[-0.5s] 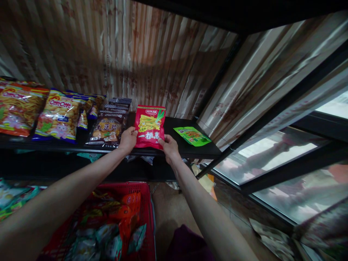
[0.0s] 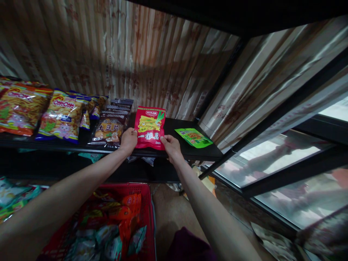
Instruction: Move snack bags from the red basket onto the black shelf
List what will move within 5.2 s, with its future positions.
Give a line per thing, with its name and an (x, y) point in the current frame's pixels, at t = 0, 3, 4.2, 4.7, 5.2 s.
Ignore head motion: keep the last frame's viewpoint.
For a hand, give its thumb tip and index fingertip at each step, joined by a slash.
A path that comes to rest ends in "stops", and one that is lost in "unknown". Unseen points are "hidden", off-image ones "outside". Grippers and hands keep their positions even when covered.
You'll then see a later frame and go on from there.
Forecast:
red onion-stick snack bag: (150, 128) (145, 154) (145, 156) (145, 155) (148, 155)
left hand: (135, 131)/(138, 132) (138, 152)/(137, 154) (138, 153)/(137, 156) (136, 153)/(136, 155) (139, 152)/(138, 154)
right hand: (161, 136)/(160, 139) (157, 120)/(156, 119) unknown

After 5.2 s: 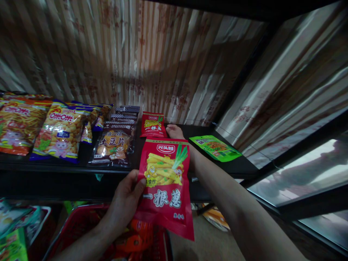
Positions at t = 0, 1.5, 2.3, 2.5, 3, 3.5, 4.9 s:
red onion-stick snack bag: (164, 184) (160, 135) (155, 135) (156, 135) (153, 133) stops
green snack packet: (216, 148) (216, 148) (216, 148) (216, 148) (211, 141) (221, 145) (218, 151)
left hand: (151, 178)/(149, 179) (149, 138)/(145, 128) (147, 137)/(147, 131) (150, 138)/(148, 132) (159, 145)/(160, 137) (160, 150)/(161, 142) unknown
right hand: (166, 128)/(168, 127) (170, 151)/(172, 144) (165, 146)/(168, 139) (173, 144)/(176, 135) (218, 150)/(214, 142) (223, 155)/(219, 147) outside

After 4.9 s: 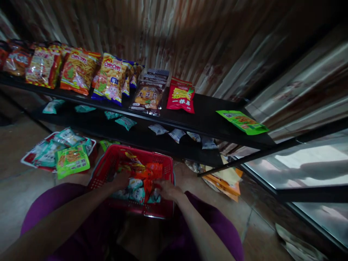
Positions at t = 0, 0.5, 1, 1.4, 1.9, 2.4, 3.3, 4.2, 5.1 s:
red onion-stick snack bag: (132, 160) (132, 160) (137, 160) (137, 161) (146, 164) (155, 159) (160, 164) (160, 162) (158, 154)
right hand: (157, 189)/(152, 186) (159, 185)/(155, 179) (162, 185)/(159, 179) (160, 182)/(156, 176) (152, 176)/(150, 167) (162, 165)/(160, 165) (172, 163)/(167, 164) (171, 158)/(167, 161) (173, 167)/(170, 167)

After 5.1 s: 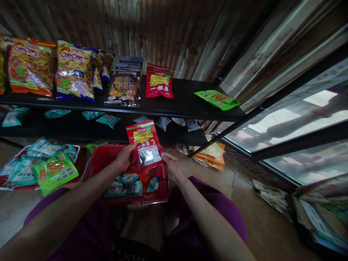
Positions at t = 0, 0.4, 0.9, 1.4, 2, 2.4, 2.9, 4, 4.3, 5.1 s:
red onion-stick snack bag: (145, 145) (144, 144) (141, 142) (155, 142) (153, 142) (151, 141) (151, 141) (149, 142) (149, 141) (144, 145)
left hand: (138, 143)/(139, 146) (142, 151)/(142, 151) (142, 150)/(143, 151) (143, 152)/(144, 151) (148, 157)/(148, 152) (145, 154)/(142, 153) (145, 152)/(141, 152) (142, 153)/(140, 152) (142, 153)/(139, 152) (137, 145)/(136, 143)
right hand: (161, 154)/(160, 155) (161, 154)/(160, 156) (153, 159)/(153, 147) (155, 156)/(155, 151) (158, 153)/(157, 150) (157, 155)/(157, 149) (158, 153)/(158, 148) (156, 159)/(158, 148) (156, 159)/(158, 147) (153, 164)/(154, 151)

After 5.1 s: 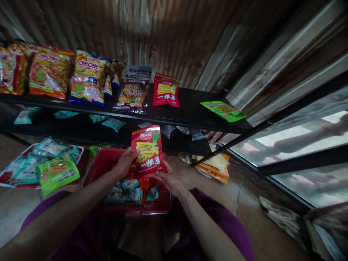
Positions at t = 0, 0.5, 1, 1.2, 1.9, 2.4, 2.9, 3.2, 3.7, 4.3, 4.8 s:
red onion-stick snack bag: (148, 152) (142, 156) (148, 161) (152, 168) (151, 157) (154, 155) (154, 156) (154, 156) (157, 159) (176, 139) (179, 79)
left hand: (141, 151)/(140, 149) (133, 143)/(132, 142) (141, 150)/(142, 150) (144, 152)/(145, 154) (143, 154)/(144, 154) (145, 156)/(146, 154) (143, 157)/(145, 156) (148, 163)/(150, 157) (147, 176)/(147, 160) (166, 156)/(161, 142) (168, 92)/(165, 86)
right hand: (156, 173)/(157, 159) (153, 178)/(153, 164) (159, 160)/(156, 161) (165, 156)/(162, 157) (163, 160)/(161, 157) (163, 160)/(163, 158) (163, 160)/(162, 158) (163, 160)/(163, 159) (167, 171)/(162, 165) (183, 159)/(178, 155) (185, 95)/(186, 94)

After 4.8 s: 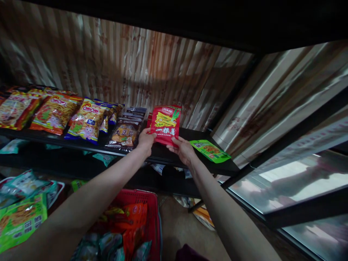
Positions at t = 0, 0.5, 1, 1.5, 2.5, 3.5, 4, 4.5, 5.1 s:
red onion-stick snack bag: (165, 125) (160, 131) (157, 133) (158, 133) (160, 135) (161, 137) stops
left hand: (156, 134)/(154, 128) (152, 137)/(152, 132) (151, 140)/(150, 135) (156, 143)/(154, 135) (156, 125)/(149, 123) (156, 128)/(150, 125) unknown
right hand: (170, 138)/(171, 137) (165, 139)/(165, 140) (166, 142)/(164, 145) (166, 143)/(168, 145) (163, 127)/(167, 123) (164, 131)/(165, 128) (165, 131)/(165, 128) (166, 131)/(165, 128) (166, 132)/(162, 127)

